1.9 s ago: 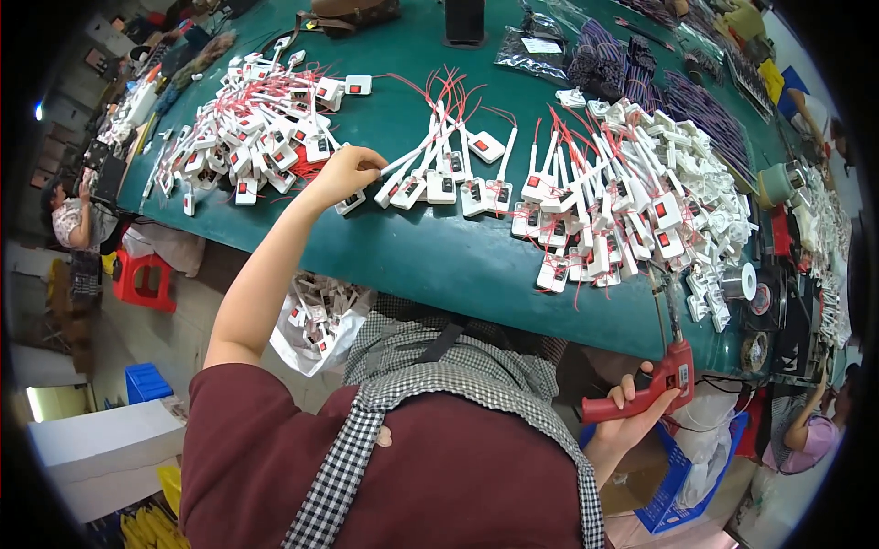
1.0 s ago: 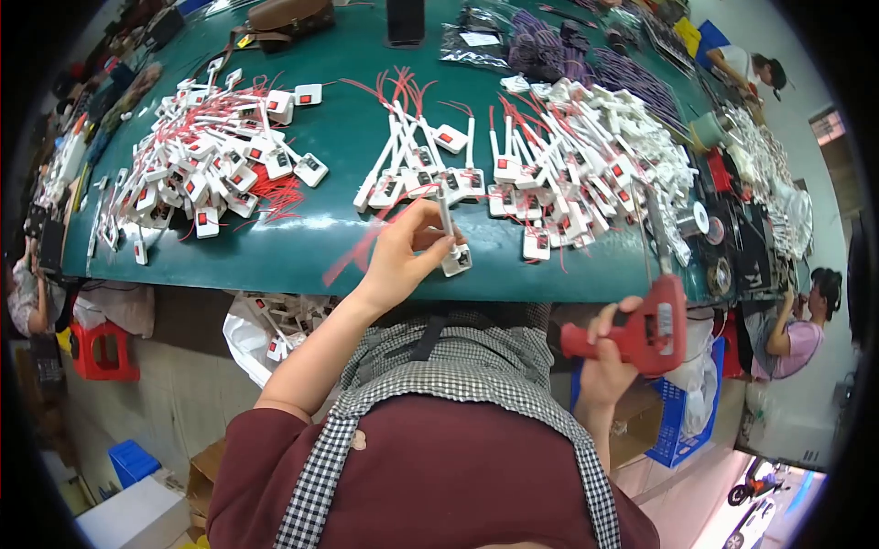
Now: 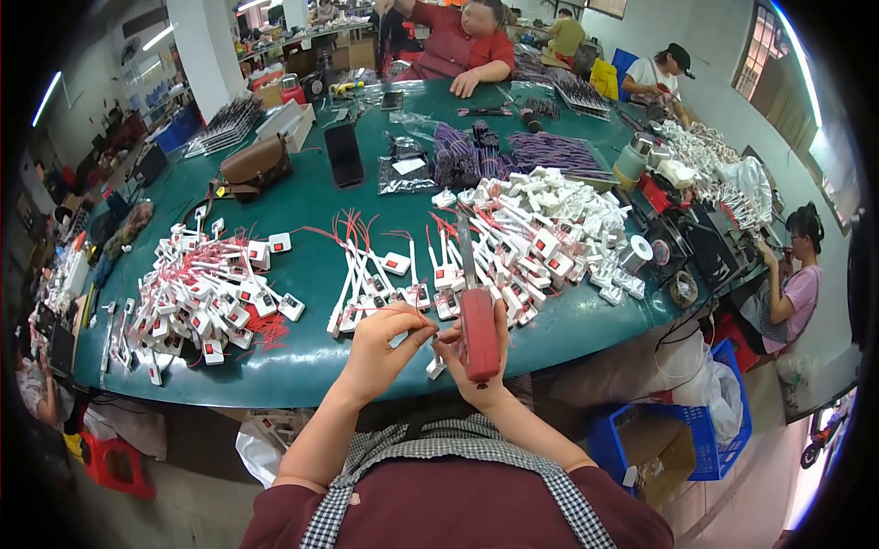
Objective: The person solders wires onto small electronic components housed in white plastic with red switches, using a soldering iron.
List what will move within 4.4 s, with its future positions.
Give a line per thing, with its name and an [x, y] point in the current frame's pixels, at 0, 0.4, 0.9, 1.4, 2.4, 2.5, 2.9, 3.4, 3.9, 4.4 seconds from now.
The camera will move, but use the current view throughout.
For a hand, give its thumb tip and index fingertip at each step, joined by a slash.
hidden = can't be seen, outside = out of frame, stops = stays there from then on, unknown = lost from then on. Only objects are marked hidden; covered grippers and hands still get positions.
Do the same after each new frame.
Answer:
red soldering gun: [478, 327] [487, 326] [485, 324] [488, 319] [568, 342] [572, 351] [570, 353] [571, 355] [558, 358] [564, 381]
left hand: [429, 334]/[432, 324] [432, 332]/[433, 321] [435, 327]/[434, 321] [438, 329]/[433, 326] [428, 319]/[424, 307] [421, 315]/[415, 300] [418, 347]/[429, 335] [438, 366]/[446, 358] [440, 371]/[443, 363] [433, 357]/[430, 351]
right hand: [438, 349]/[498, 300] [442, 348]/[502, 297] [443, 345]/[504, 293] [441, 345]/[503, 290] [528, 363]/[540, 329] [533, 371]/[542, 341] [548, 377]/[545, 348] [555, 383]/[544, 357] [541, 386]/[532, 358] [547, 406]/[542, 381]

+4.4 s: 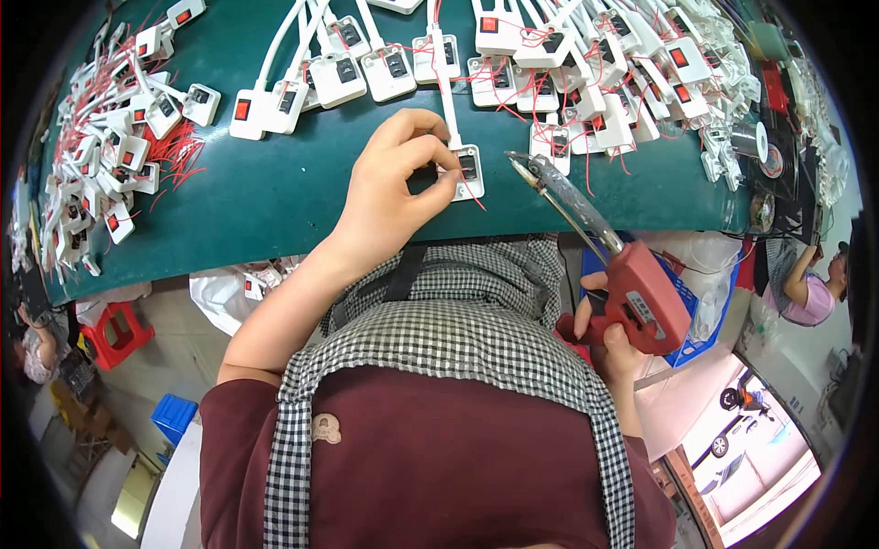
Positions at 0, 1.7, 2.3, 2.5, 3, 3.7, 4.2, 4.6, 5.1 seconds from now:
red soldering gun: [643, 295] [627, 294] [635, 285] [642, 285] [638, 282] [628, 297] [616, 287] [612, 290] [633, 290]
short red wire: hidden hidden hidden hidden [193, 158] hidden hidden hidden [460, 184]
left hand: [451, 174]/[447, 164] [461, 178]/[456, 172] [459, 179]/[454, 171] [439, 168]/[433, 161] [197, 160]/[193, 158] [457, 182]/[456, 179] stops
right hand: [612, 332]/[607, 259] [599, 330]/[589, 267] [612, 327]/[598, 265] [619, 325]/[600, 270] [618, 316]/[596, 265] [603, 330]/[592, 274] [598, 319]/[572, 291] [587, 323]/[565, 299] [615, 324]/[595, 269]

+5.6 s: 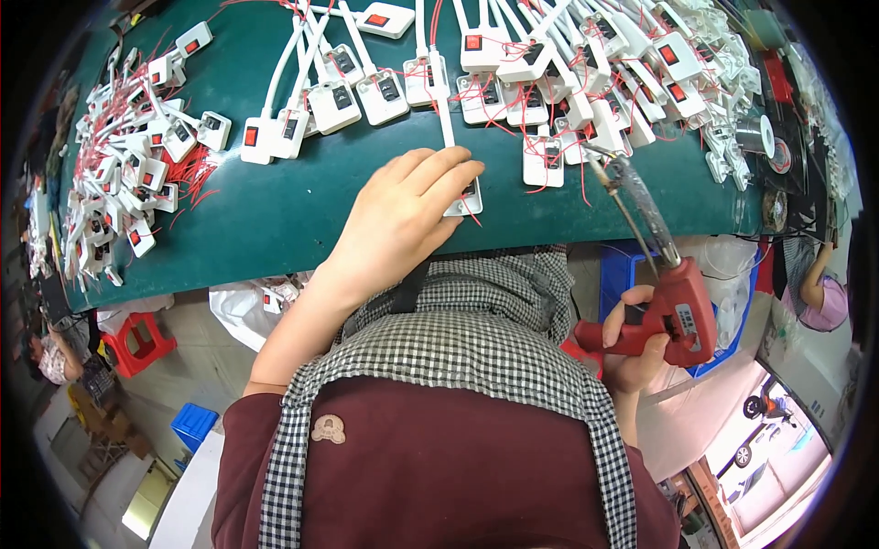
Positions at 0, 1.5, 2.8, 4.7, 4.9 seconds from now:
red soldering gun: [683, 309] [707, 320] [703, 337] [559, 199] [568, 211]
white switch housing with stem: [464, 195] hidden hidden [644, 131] [644, 131]
white switch housing with stem: [422, 81] [454, 84] stops
white switch housing with stem: [385, 19] [385, 19] [351, 55] [448, 194] [452, 195]
left hand: [445, 217]/[474, 173] [440, 77]/[451, 62] [328, 69]/[361, 27] [429, 222]/[435, 210] [437, 240]/[447, 231]
right hand: [664, 339]/[640, 285] [690, 346]/[679, 289] [684, 356]/[669, 303] [590, 223]/[523, 160] [594, 237]/[530, 170]

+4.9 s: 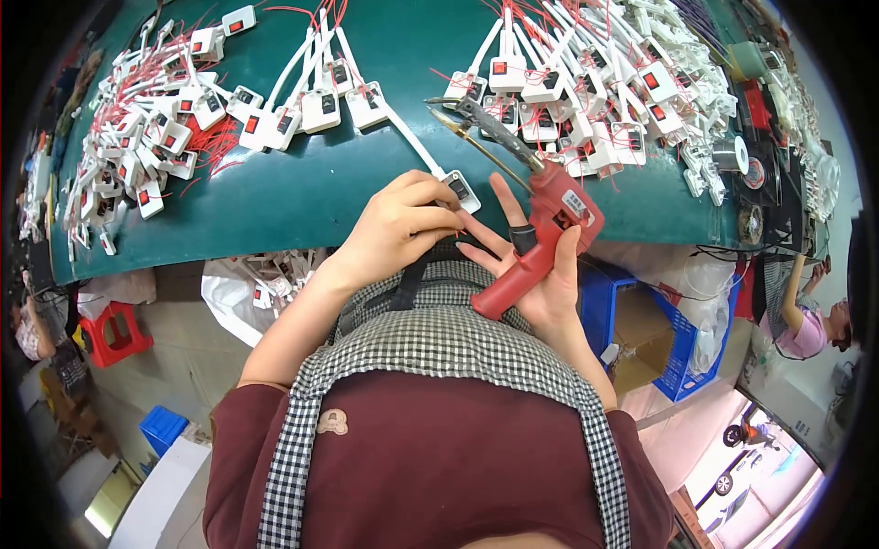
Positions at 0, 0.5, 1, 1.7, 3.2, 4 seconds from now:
red soldering gun: [563, 206] [623, 263] [609, 288] [601, 287] [620, 287] [608, 291]
left hand: [444, 231]/[454, 222] [437, 199]/[438, 190] [443, 201]/[434, 196] [445, 205]/[438, 200] [234, 155]/[231, 146] [450, 206]/[449, 204]
right hand: [587, 225]/[530, 174] [615, 299]/[585, 242] [586, 321]/[568, 274] [575, 321]/[556, 298] [607, 313]/[584, 281] [592, 322]/[572, 284]

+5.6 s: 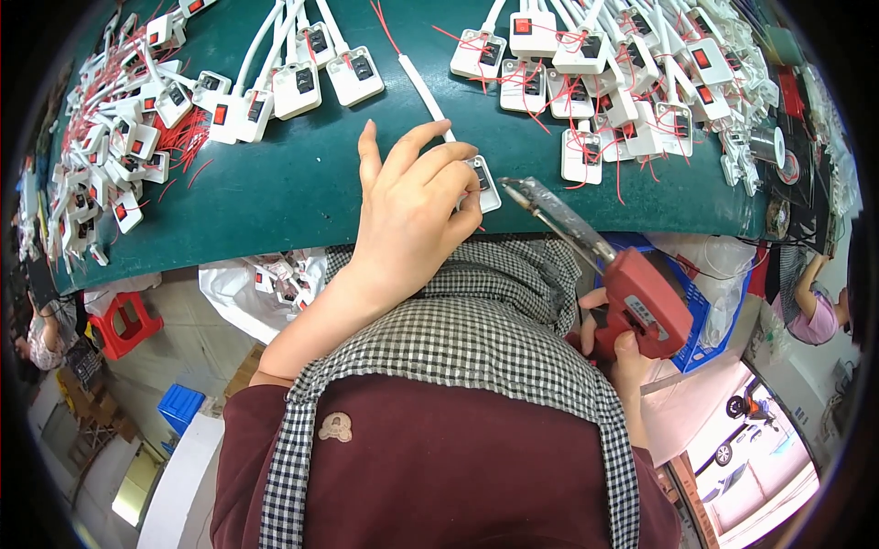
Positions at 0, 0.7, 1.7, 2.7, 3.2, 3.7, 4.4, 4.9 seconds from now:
red soldering gun: [646, 301] [669, 288] [666, 239] [618, 204] [650, 236] [651, 300] [649, 294] [642, 292]
white switch housing with stem: [479, 184] [472, 187] [506, 67] stops
white switch housing with stem: [354, 77] [354, 77] [369, 81] [491, 181] [484, 159] [493, 174] stops
left hand: [462, 192]/[461, 193] [463, 206]/[475, 159] [356, 80]/[356, 78] [494, 203]/[492, 198] [472, 178]/[480, 170] [475, 172]/[473, 165] [478, 182]/[472, 177] [481, 186]/[476, 180]
right hand: [624, 338]/[603, 278] [659, 324]/[633, 265] [671, 267]/[636, 227] [642, 236]/[603, 169] [662, 270]/[615, 204] [622, 339]/[612, 265] [621, 334]/[605, 266] [619, 330]/[605, 271]

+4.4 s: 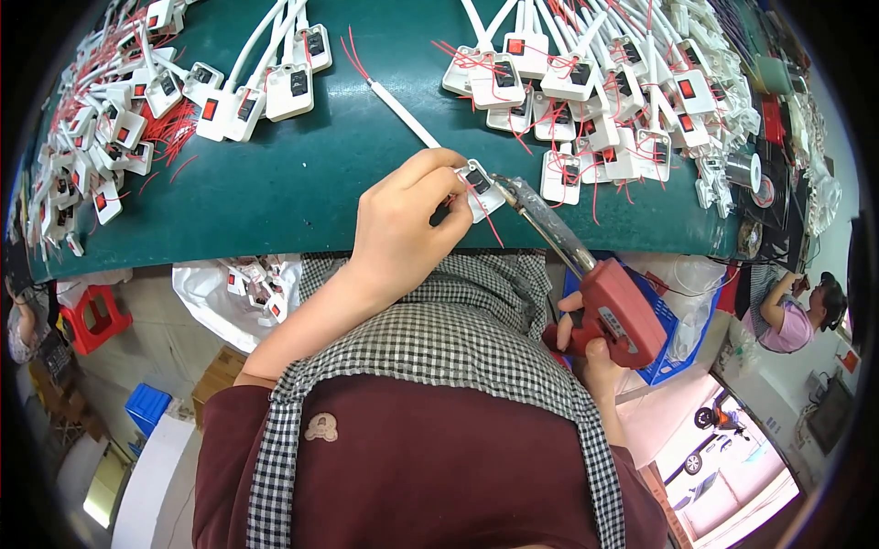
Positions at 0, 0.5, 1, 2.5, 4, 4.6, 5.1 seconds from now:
red soldering gun: [621, 310] [614, 308] [621, 313] [629, 312] [633, 324] [600, 314] [614, 314]
white switch housing with stem: [479, 189] [480, 192] [485, 193] [465, 209] [469, 200] stops
left hand: [460, 197]/[455, 191] [463, 200]/[458, 194] [465, 200]/[466, 193] [433, 204]/[428, 197] [452, 209]/[446, 207] unknown
right hand: [593, 347]/[579, 282] [592, 344]/[578, 287] [592, 348]/[581, 288] [604, 340]/[583, 295] [605, 357]/[597, 291] [576, 349]/[559, 303] [594, 347]/[575, 291]

